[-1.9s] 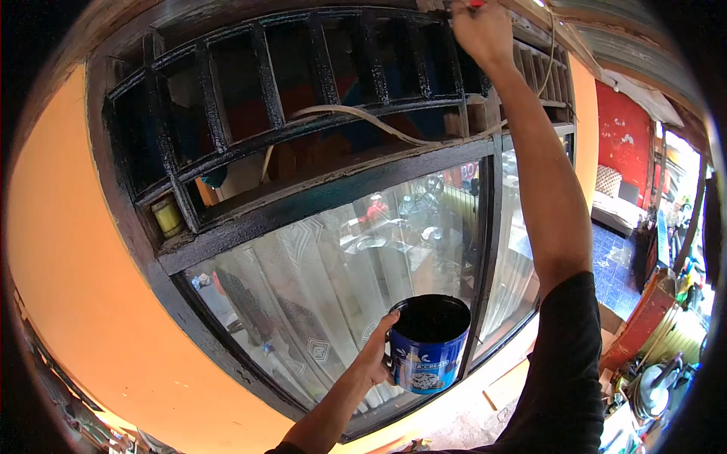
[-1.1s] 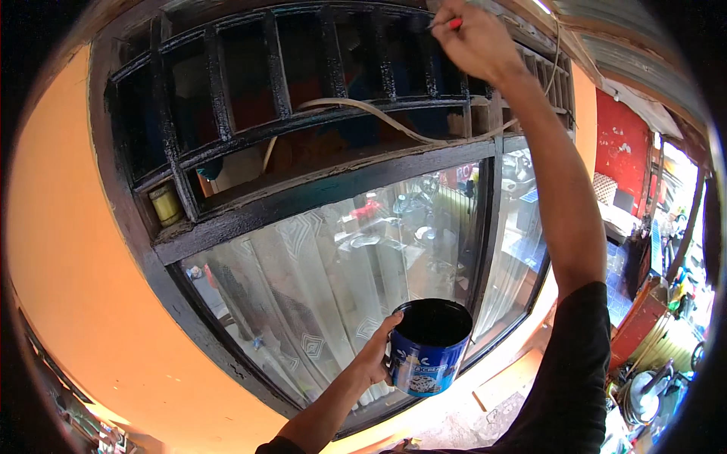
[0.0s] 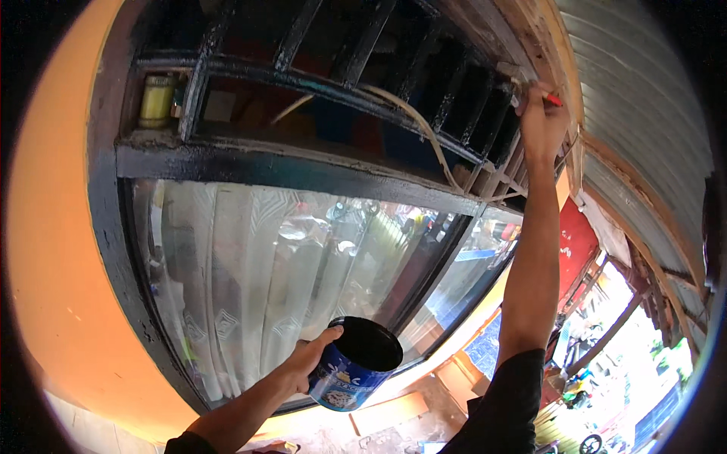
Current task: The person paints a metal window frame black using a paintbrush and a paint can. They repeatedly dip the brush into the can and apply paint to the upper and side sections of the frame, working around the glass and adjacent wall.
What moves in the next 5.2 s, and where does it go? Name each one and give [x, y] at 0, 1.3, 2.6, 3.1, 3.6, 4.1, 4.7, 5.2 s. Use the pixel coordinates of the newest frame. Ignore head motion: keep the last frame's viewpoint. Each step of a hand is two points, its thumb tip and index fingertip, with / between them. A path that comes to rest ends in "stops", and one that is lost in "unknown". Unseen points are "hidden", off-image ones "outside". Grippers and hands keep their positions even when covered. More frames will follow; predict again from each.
blue paint can: [353, 363] [361, 368] [367, 369] [363, 367] [369, 370] [368, 366] [367, 367] [369, 372]
red-handled paintbrush: [527, 89] [542, 94] [531, 99] [533, 123] [531, 98] [543, 125] [534, 113] [532, 134]
left hand: [343, 328]/[338, 345] [355, 334]/[334, 354] [361, 337]/[336, 355] [358, 334]/[337, 353] [364, 337]/[342, 354] [360, 333]/[352, 351] [358, 334]/[353, 353] [362, 339]/[353, 357]
right hand: [527, 88]/[527, 88] [557, 94]/[551, 96] [534, 92]/[535, 97] [529, 120]/[533, 118] [527, 93]/[528, 93] [540, 116]/[541, 119] [536, 109]/[538, 115] [534, 126]/[533, 130]

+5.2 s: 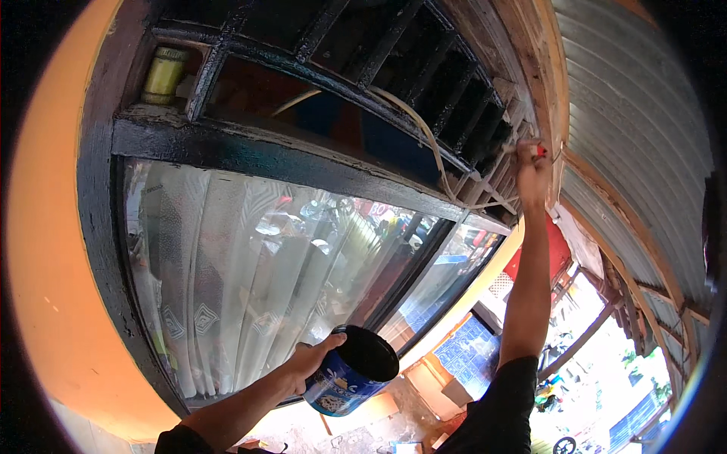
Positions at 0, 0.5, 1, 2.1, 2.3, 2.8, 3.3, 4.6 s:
blue paint can: [350, 371] [350, 372] [376, 348] [309, 402] [307, 396] [317, 395] [321, 400] [245, 404]
red-handled paintbrush: [520, 149] [525, 192] [405, 340] hidden hidden [332, 401] [344, 397] [263, 388]
left hand: [344, 338]/[332, 356] [346, 339]/[332, 358] [354, 337]/[334, 340] [301, 397]/[282, 384] [297, 392]/[277, 381] [312, 389]/[291, 384] [312, 393]/[288, 388] [228, 398]/[210, 396]
right hand: [523, 142]/[521, 145] [536, 200]/[535, 202] [407, 347]/[404, 340] [328, 418]/[327, 415] [328, 410]/[327, 408] [326, 399]/[334, 406] [337, 394]/[342, 402] [262, 392]/[276, 397]

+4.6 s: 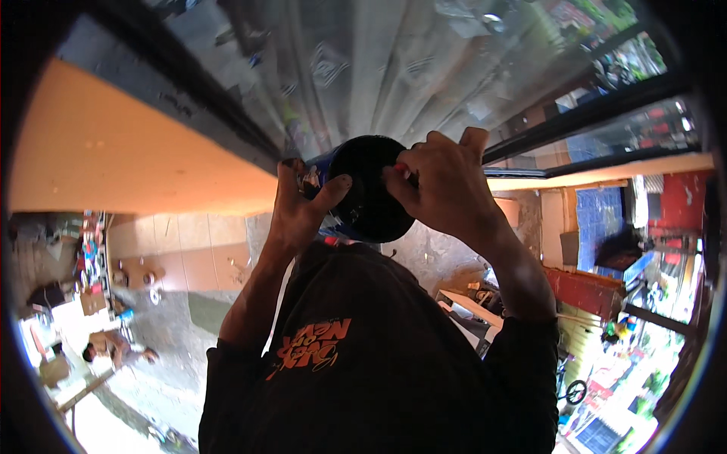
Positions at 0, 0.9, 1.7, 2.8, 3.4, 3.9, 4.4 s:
blue paint can: [363, 188] [447, 173] [462, 173] [527, 162] [629, 140] [636, 105] [570, 119]
red-handled paintbrush: [396, 170] hidden [492, 166] [575, 171] [684, 177] hidden hidden
left hand: [341, 179]/[316, 175] [451, 159]/[410, 139] [467, 146]/[428, 127] [531, 124]/[491, 112] [673, 87]/[606, 67] unknown
right hand: [393, 177]/[411, 187] [462, 184]/[464, 171] [484, 171]/[498, 173] [572, 173]/[572, 174] [699, 183]/[688, 179] unknown

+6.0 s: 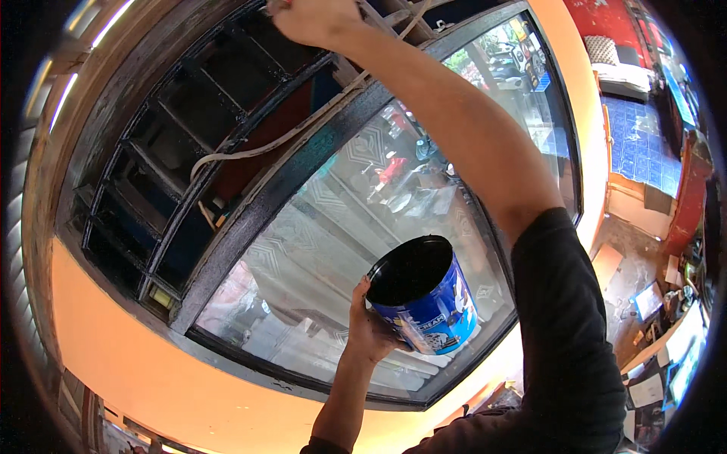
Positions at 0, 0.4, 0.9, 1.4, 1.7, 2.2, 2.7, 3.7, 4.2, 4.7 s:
blue paint can: [423, 295] [420, 299] [421, 304] [419, 305] [418, 306] [415, 311] [422, 310] [417, 310] [423, 314] [427, 315]
red-handled paintbrush: [270, 7] [257, 17] [274, 13] [267, 0] [272, 5] [281, 4] [236, 49] [218, 40] [225, 46] [232, 52]
left hand: [364, 279]/[407, 272] [362, 284]/[404, 276] [361, 289]/[404, 280] [358, 292]/[401, 283] [359, 294]/[402, 283] [358, 296]/[398, 285] [366, 294]/[406, 290] [360, 297]/[403, 287] [364, 299]/[409, 290] [371, 299]/[410, 293]
right hand: outside outside/[282, 2] outside/[264, 6] outside/[271, 3] outside/[274, 5] [280, 1]/[270, 6] [238, 51]/[242, 39] [223, 33]/[217, 41] [239, 28]/[224, 39] [238, 54]/[230, 52]

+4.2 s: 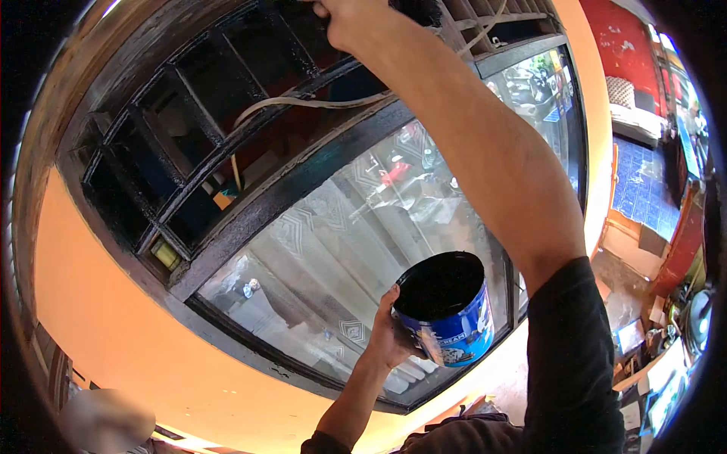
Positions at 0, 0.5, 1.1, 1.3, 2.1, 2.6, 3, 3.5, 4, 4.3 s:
red-handled paintbrush: [305, 1] [311, 8] [333, 1] [326, 9] [322, 4] outside outside [319, 8] [307, 1] outside
left hand: [391, 286]/[429, 285] [395, 289]/[428, 289] [392, 290]/[424, 288] [393, 288]/[426, 285] [389, 293]/[427, 290] [385, 299]/[422, 295] stops
right hand: outside [317, 12]/[307, 8] [324, 2]/outside outside/[331, 5] outside outside outside/[287, 9] outside outside/[323, 1] outside

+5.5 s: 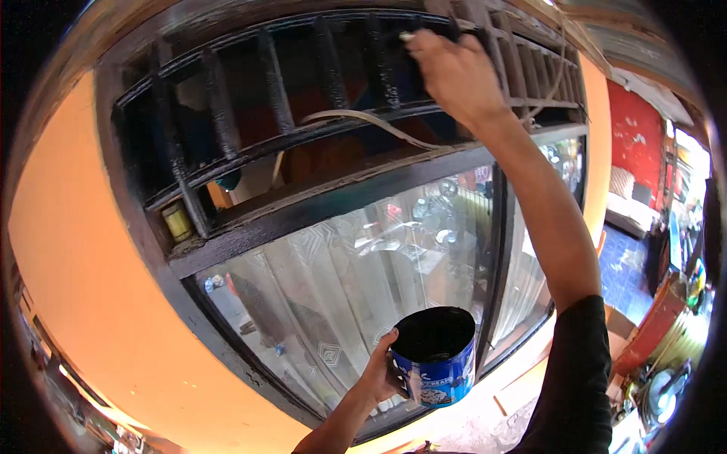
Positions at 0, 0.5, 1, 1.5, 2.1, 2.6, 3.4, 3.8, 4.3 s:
blue paint can: [433, 355] [434, 355] [441, 359] [444, 358] [454, 336] [459, 370] [459, 380] [459, 391] [457, 395]
red-handled paintbrush: [408, 37] [409, 27] [404, 51] [434, 18] [472, 315] [476, 368] hidden hidden [470, 404]
left hand: [392, 332]/[410, 342] [392, 331]/[411, 340] [400, 335]/[418, 345] [407, 331]/[424, 347] [422, 330]/[416, 335] [440, 364]/[422, 362] [438, 374]/[423, 368] [440, 389]/[423, 378] [440, 392]/[422, 383]
right hand: [417, 48]/[413, 41] [429, 49]/[423, 40] [421, 49]/[410, 42] [443, 37]/[440, 31] [490, 311]/[496, 298] [480, 373]/[480, 366] [480, 384]/[476, 382] [477, 391]/[473, 388] [471, 403]/[475, 401]

